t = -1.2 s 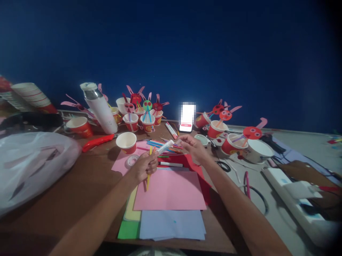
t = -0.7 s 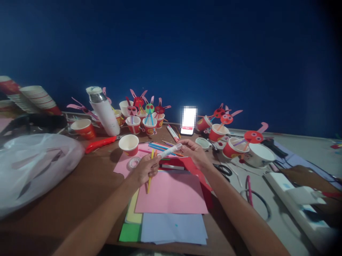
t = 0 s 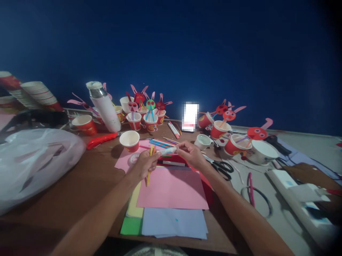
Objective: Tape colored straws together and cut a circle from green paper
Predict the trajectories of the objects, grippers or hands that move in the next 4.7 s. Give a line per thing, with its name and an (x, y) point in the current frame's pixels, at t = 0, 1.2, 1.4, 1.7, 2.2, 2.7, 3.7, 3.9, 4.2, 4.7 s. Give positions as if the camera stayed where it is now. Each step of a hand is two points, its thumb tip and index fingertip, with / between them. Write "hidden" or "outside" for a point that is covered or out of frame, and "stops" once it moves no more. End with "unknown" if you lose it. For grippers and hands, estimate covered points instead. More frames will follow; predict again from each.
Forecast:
yellow straws: (150, 166) (151, 163) (151, 165) (158, 181) (130, 156) (126, 156) (152, 169) (153, 169) stops
white glue stick: (168, 151) (177, 155) (176, 154) (177, 156) (179, 153) stops
roll of clear tape: (134, 159) (134, 159) (134, 159) (134, 159) hidden hidden (170, 162) (172, 164) (171, 162) (170, 161)
left hand: (162, 152)/(154, 155) (155, 148)/(156, 147) (157, 150)/(159, 150) (170, 166)/(172, 171) (135, 139)/(135, 140) (129, 139)/(129, 140) (169, 163)/(164, 161) (170, 165)/(166, 163) (164, 159)/(159, 163) (164, 159)/(159, 162)
right hand: (176, 152)/(175, 150) (179, 151)/(173, 146) (178, 151)/(173, 147) (180, 147)/(178, 142) (148, 159)/(151, 161) (140, 163)/(140, 161) (177, 164)/(172, 161) (176, 163)/(171, 160) (180, 161)/(175, 159) (178, 161)/(172, 157)

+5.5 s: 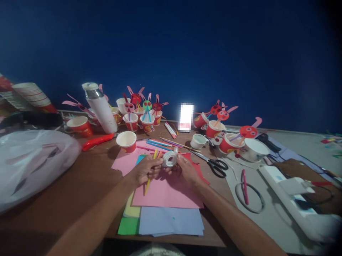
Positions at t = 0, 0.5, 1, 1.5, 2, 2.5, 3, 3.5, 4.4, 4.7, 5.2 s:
left hand: (164, 161)/(156, 164) (163, 160)/(155, 165) (164, 163)/(157, 166) (161, 160)/(158, 163) (165, 163)/(157, 166) (164, 161)/(157, 166) (166, 164)/(160, 167) (163, 156)/(160, 163) (165, 158)/(157, 167) (161, 153)/(156, 163) (165, 157)/(159, 165)
right hand: (176, 155)/(168, 157) (170, 161)/(167, 161) (170, 162)/(168, 159) (170, 162)/(170, 159) (172, 159)/(171, 158) (170, 160)/(169, 159) (171, 160)/(169, 162) (171, 160)/(168, 161) (173, 157)/(171, 164) (170, 164)/(168, 155) (170, 168)/(166, 156)

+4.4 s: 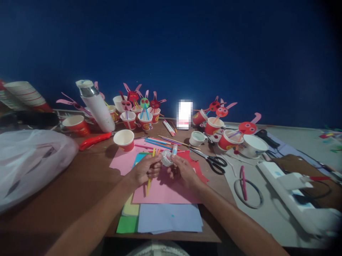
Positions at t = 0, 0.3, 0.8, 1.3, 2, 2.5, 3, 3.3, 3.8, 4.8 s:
yellow straws: (151, 171) (150, 170) (151, 173) (152, 172) (153, 173) (153, 174) (155, 174) (155, 173) (157, 175) (153, 173)
left hand: (163, 156)/(155, 165) (159, 151)/(154, 161) (163, 155)/(157, 163) (168, 160)/(160, 166) (167, 159)/(160, 166) (167, 159)/(161, 165) (168, 157)/(163, 164) (166, 155)/(162, 164) (169, 157)/(163, 167) (161, 151)/(158, 163)
right hand: (171, 155)/(169, 162) (168, 162)/(166, 153) (168, 166)/(164, 154) (169, 165)/(165, 155) (170, 167)/(165, 155) (172, 169)/(165, 155) (173, 167)/(165, 153) (171, 169)/(165, 152) (171, 169)/(165, 154) (167, 165)/(166, 156)

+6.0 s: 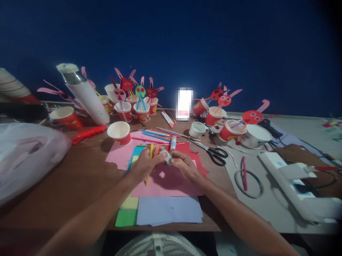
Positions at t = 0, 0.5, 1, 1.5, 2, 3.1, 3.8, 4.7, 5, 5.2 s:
yellow straws: (150, 165) (151, 165) (149, 158) (151, 161) (153, 159) (153, 163) (151, 165) (148, 169) stops
roll of clear tape: (167, 156) (168, 157) (168, 160) (168, 166) (167, 164) (167, 164) (169, 162) (170, 164) stops
left hand: (168, 155)/(164, 152) (168, 153)/(164, 155) (163, 157)/(165, 154) (163, 165)/(163, 164) (161, 164)/(162, 164) (164, 168)/(162, 165) (163, 166)/(162, 162) (163, 165)/(163, 164) (163, 165)/(163, 166) (164, 166)/(162, 167)
right hand: (172, 161)/(170, 164) (171, 158)/(171, 163) (168, 166)/(169, 166) (165, 170)/(164, 159) (166, 168)/(165, 162) (165, 169)/(168, 167) (168, 165)/(171, 163) (172, 167)/(170, 167) (171, 169)/(168, 168) (171, 169)/(167, 167)

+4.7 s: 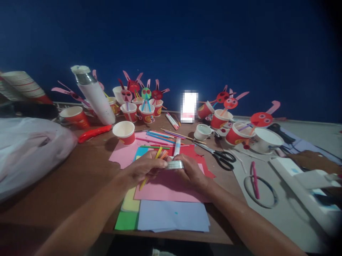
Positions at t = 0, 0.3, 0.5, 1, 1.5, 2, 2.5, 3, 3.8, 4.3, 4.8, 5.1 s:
yellow straws: (151, 168) (151, 168) (152, 168) (153, 168) (153, 168) (153, 167) (154, 168) (154, 168) (153, 160) (154, 158) stops
roll of clear tape: (175, 164) (174, 165) (174, 166) (174, 164) (174, 165) (175, 164) (174, 163) (174, 162) (173, 156) (170, 152) stops
left hand: (167, 165)/(168, 164) (168, 165)/(167, 166) (168, 165)/(166, 166) (168, 166)/(166, 164) (168, 167)/(166, 165) (170, 167)/(165, 165) (167, 167)/(165, 165) (169, 166)/(165, 165) (173, 161)/(166, 162) (171, 158)/(164, 161) (172, 159)/(165, 162) (171, 158)/(161, 161)
right hand: (176, 168)/(174, 167) (175, 169)/(172, 168) (175, 170)/(171, 168) (175, 166)/(174, 166) (176, 167)/(175, 168) (175, 166)/(175, 168) (177, 166)/(176, 168) (175, 166)/(175, 167) (175, 163)/(173, 152) (176, 158)/(175, 156) stops

